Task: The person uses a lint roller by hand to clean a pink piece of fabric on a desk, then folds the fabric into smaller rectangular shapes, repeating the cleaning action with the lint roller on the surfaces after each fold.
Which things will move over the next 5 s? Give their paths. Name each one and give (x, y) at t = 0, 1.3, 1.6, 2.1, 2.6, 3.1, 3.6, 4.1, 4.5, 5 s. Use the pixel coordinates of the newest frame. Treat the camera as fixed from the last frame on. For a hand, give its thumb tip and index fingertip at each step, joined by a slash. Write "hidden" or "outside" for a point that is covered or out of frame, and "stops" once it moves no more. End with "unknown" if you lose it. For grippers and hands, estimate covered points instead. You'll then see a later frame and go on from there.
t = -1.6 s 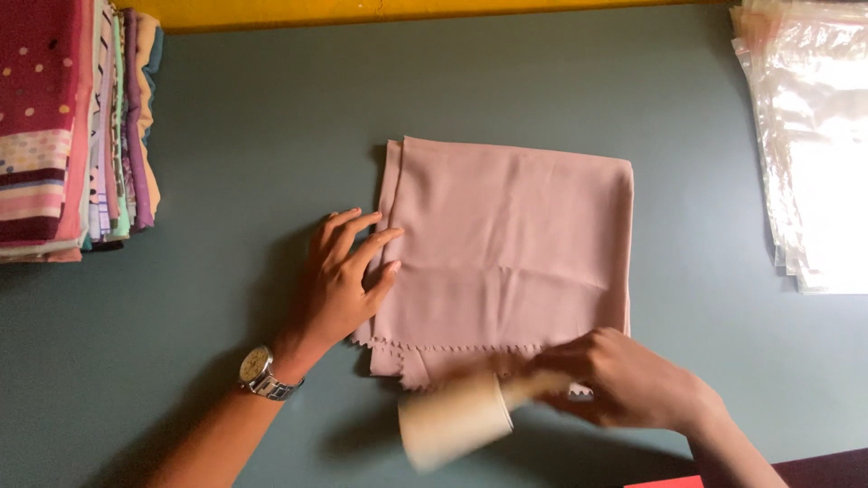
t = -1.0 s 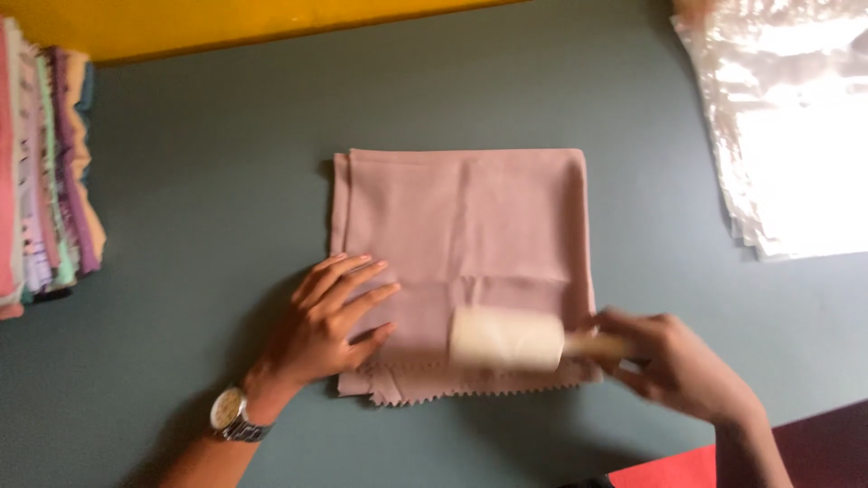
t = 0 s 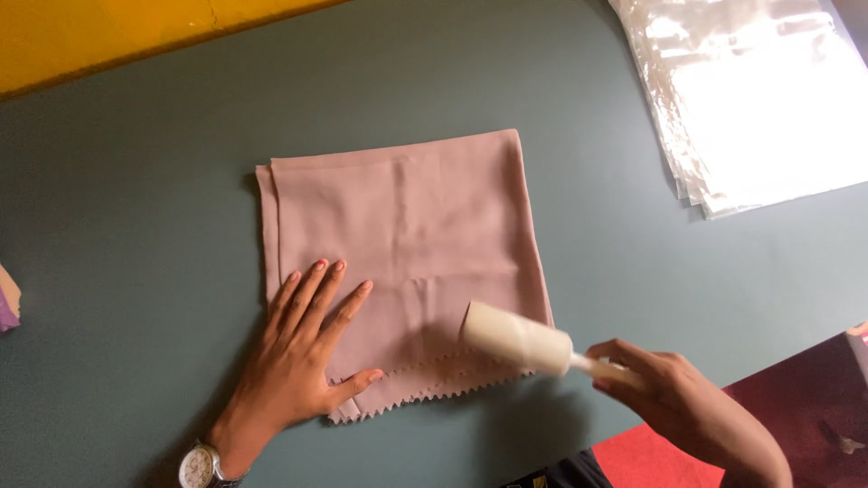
white lint roller: (538, 347) (576, 129) (523, 175) (574, 125) (562, 146) (545, 195) (594, 352) (583, 312) (541, 329) (433, 397)
left hand: (382, 372)/(368, 284) (388, 376)/(373, 286) (390, 377)/(374, 287) (389, 375)/(375, 286) (389, 374)/(377, 286) (390, 376)/(376, 300) (387, 374)/(368, 304) (386, 377)/(377, 305) (383, 383)/(372, 305) (310, 320)/(339, 294)
right hand: (613, 378)/(594, 369) (610, 193)/(618, 188) (592, 208)/(590, 206) (630, 178)/(631, 186) (611, 172)/(620, 163) (611, 177)/(619, 200) (648, 310)/(647, 321) (639, 289)/(640, 308) (602, 313)/(601, 328) (514, 401)/(505, 390)

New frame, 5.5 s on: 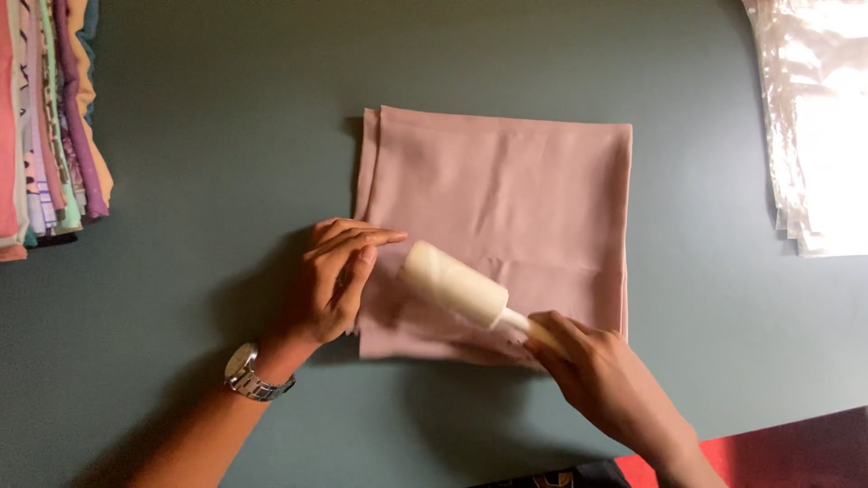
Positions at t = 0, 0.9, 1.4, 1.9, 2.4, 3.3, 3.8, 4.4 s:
pink folded fabric: (495, 241) (495, 241) (495, 241) (495, 241) (495, 241) (504, 218) (568, 44) (496, 209)
white lint roller: (475, 297) (455, 279) (453, 343) (725, 162) (769, 146) stops
left hand: (366, 250)/(403, 237) (353, 235)/(390, 225) (350, 230)/(387, 221) (372, 259)/(382, 230) (413, 158)/(429, 102) (390, 113)/(386, 106) (309, 86)/(343, 84) (409, 311)/(416, 316)
right hand: (535, 354)/(534, 356) (517, 346)/(515, 341) (540, 370)/(510, 353) (749, 238)/(755, 246) (593, 156)/(601, 107) (660, 102)/(647, 107) (820, 86)/(811, 71) (625, 297)/(618, 292)

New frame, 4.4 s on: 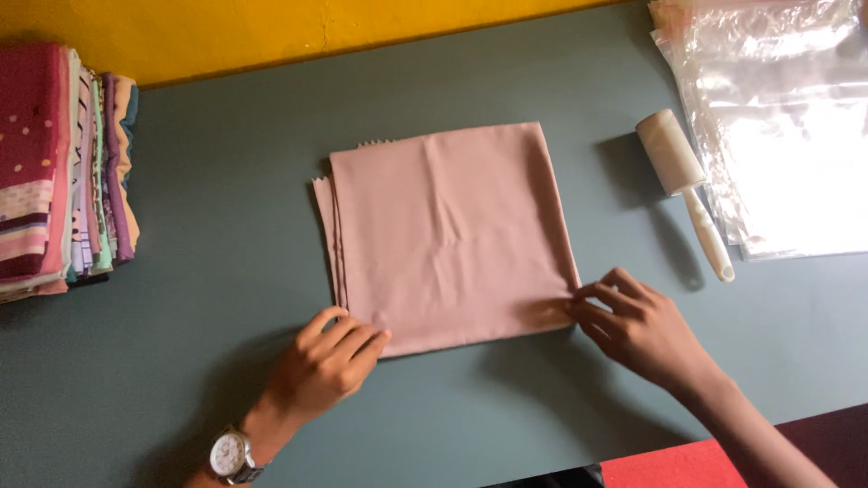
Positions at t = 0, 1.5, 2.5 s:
pink folded fabric: (448, 240) (457, 258) (457, 258)
white lint roller: (679, 172) (611, 153) (538, 211)
left hand: (375, 331)/(382, 336) (500, 450)/(513, 349) (489, 434)/(507, 342)
right hand: (576, 312)/(569, 308) (663, 184)/(653, 189) (595, 256)/(589, 248)

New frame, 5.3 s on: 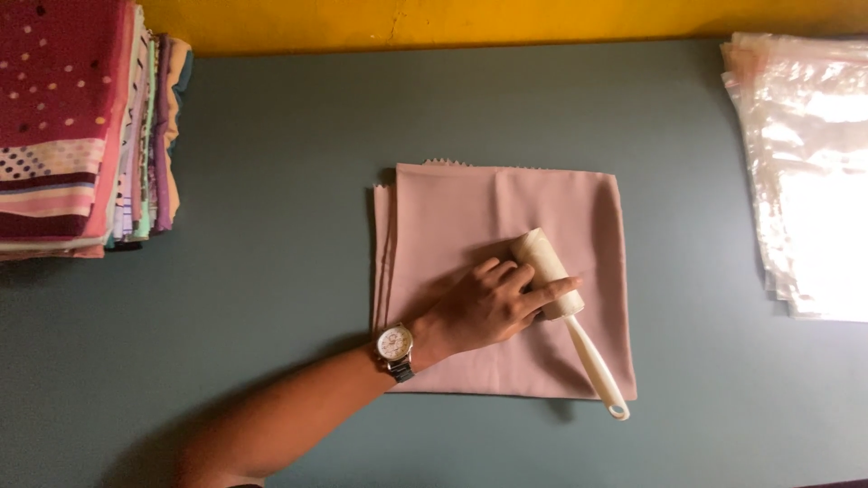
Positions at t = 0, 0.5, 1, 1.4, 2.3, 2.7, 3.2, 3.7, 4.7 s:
white lint roller: (557, 294) (558, 296) (554, 291) (553, 292) (521, 188) (689, 214) (670, 226) (749, 209) (739, 205)
left hand: (537, 306)/(574, 283) (534, 307)/(574, 284) (542, 307)/(571, 283) (530, 306)/(571, 277) (441, 387)/(449, 327) (442, 389)/(451, 322) (444, 388)/(455, 322) (431, 403)/(441, 371) (428, 377)/(427, 384)

